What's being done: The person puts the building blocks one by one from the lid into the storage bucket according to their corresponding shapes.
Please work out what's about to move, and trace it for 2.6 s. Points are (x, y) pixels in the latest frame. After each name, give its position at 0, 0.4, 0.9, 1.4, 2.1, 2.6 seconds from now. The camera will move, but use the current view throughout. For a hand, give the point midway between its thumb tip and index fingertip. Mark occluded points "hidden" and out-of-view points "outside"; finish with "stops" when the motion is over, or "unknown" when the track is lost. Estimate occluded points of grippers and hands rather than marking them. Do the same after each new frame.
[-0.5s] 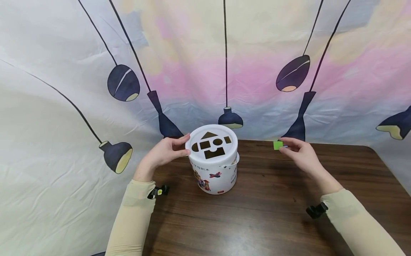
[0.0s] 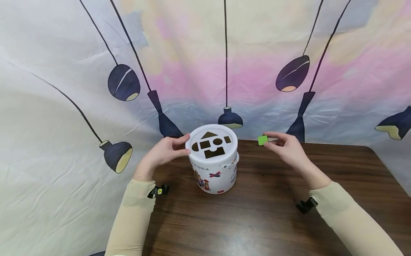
green cube block: (263, 140) (244, 136) (232, 134) (229, 136) (228, 137) hidden
right hand: (259, 139) (240, 135) (226, 133) (222, 135) stops

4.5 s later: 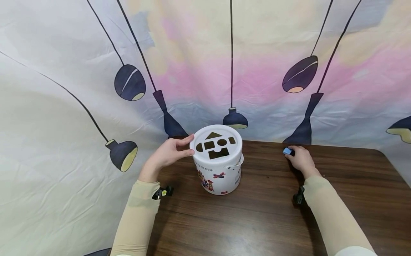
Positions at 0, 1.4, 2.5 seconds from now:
blue cube block: (287, 151) (281, 141) (235, 136)
right hand: (284, 151) (277, 140) (229, 135)

